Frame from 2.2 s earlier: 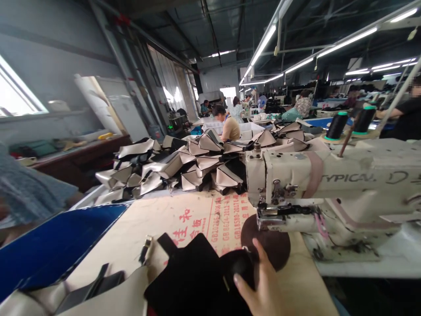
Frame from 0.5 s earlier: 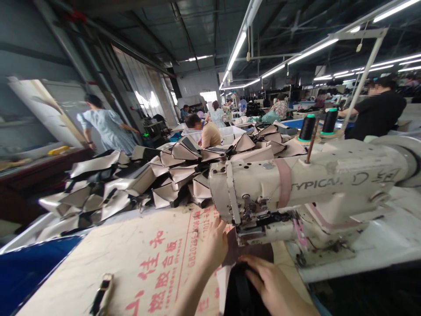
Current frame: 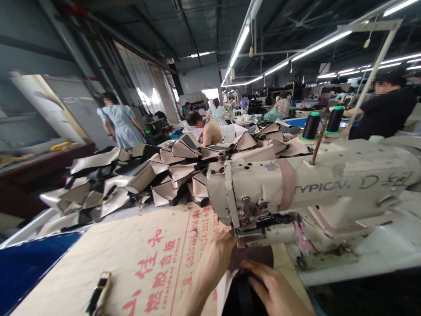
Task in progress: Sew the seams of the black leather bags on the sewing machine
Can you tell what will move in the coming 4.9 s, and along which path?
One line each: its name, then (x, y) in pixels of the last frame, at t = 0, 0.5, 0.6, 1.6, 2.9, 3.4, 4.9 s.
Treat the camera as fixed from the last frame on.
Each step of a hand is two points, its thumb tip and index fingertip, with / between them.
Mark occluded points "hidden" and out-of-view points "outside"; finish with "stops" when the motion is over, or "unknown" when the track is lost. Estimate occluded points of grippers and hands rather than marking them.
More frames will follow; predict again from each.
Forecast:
black and beige leather bag with gold buckle: (238, 295) (242, 305) (243, 308) (239, 306) (235, 315) (231, 310) (202, 255)
left hand: (231, 242)/(236, 247) (227, 285)/(230, 264) (229, 304)/(233, 273) (245, 265)/(234, 286) (223, 291)/(240, 266) (225, 276)/(234, 265) unknown
right hand: (250, 280)/(239, 267) (251, 280)/(242, 268) (251, 280)/(242, 268) (252, 285)/(251, 289) (247, 271)/(243, 271) (243, 268)/(242, 272) (238, 235)/(233, 245)

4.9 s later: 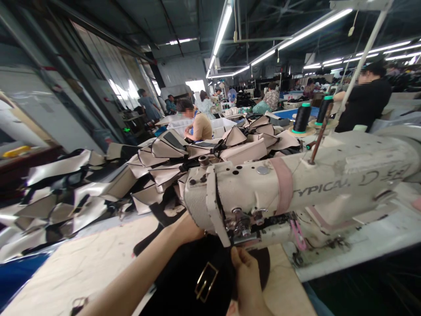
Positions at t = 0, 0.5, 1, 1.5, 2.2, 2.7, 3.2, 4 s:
black and beige leather bag with gold buckle: (191, 276) (176, 298) (171, 292) (174, 288) (172, 292) (174, 288) (171, 293) (167, 282)
right hand: (231, 247)/(227, 257) (233, 250)/(228, 258) (233, 249)/(229, 260) (232, 248)/(230, 262) (232, 245)/(231, 265) (370, 230)/(369, 213) (375, 239)/(370, 220) (369, 238)/(370, 217)

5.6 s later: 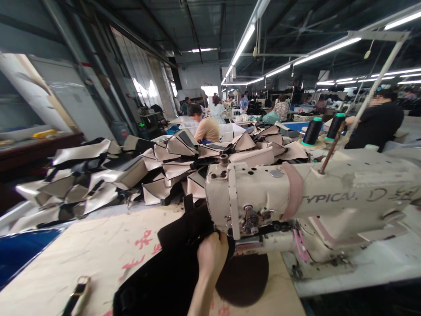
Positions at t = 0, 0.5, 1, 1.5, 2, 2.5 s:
black and beige leather bag with gold buckle: (170, 268) (169, 268) (124, 292) (116, 293) (127, 314) (188, 271)
left hand: (221, 232)/(223, 243) (206, 232)/(208, 253) (171, 290)/(173, 268) (183, 281)/(183, 269) (150, 259)/(151, 257) (188, 224)/(189, 230)

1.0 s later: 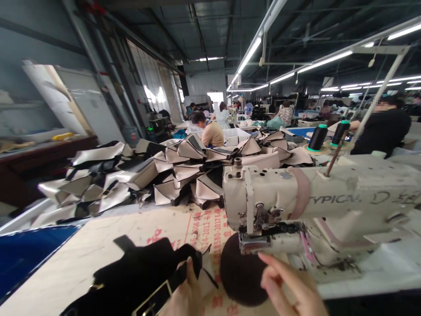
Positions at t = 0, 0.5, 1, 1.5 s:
black and beige leather bag with gold buckle: (145, 281) (139, 280) (156, 293) (205, 261)
left hand: (186, 283)/(186, 263) (197, 274)/(196, 263) (173, 248)/(173, 247) (204, 219)/(204, 226)
right hand: (275, 284)/(268, 258) (240, 260)/(240, 255) (216, 260)/(212, 242) (230, 247)/(235, 245)

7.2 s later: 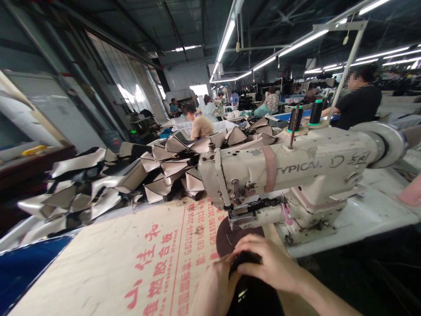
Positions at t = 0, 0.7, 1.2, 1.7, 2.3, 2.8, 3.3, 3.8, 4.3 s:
black and beige leather bag with gold buckle: (250, 291) (243, 276) (235, 273) (229, 279) (232, 281) (227, 273) (230, 278) (230, 273) (230, 273)
left hand: (238, 267)/(245, 255) (226, 265)/(237, 249) (237, 245)/(229, 262) (239, 239)/(229, 255) (219, 259)/(232, 248) (222, 247)/(229, 244) (224, 245)/(233, 236) (225, 238)/(230, 240) (225, 241)/(229, 242)
right hand: (242, 268)/(235, 255) (240, 258)/(235, 250) (236, 265)/(246, 268) (239, 257)/(236, 252) (234, 246)/(234, 248) (234, 242)/(234, 250) (234, 239)/(236, 247) (238, 246)/(230, 236) (233, 239)/(230, 242)

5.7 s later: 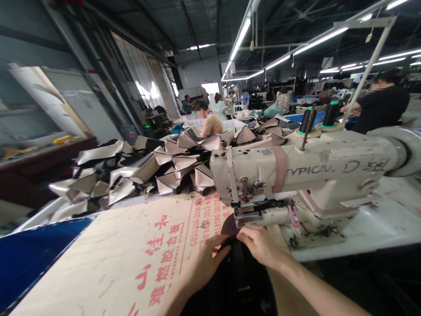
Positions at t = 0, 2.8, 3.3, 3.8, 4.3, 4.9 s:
black and beige leather bag with gold buckle: (234, 281) (206, 232) (184, 241) (179, 226) (180, 222) (181, 221)
right hand: (239, 236)/(241, 245) (240, 214)/(231, 225) (240, 215)/(234, 226) (238, 215)/(233, 228) stops

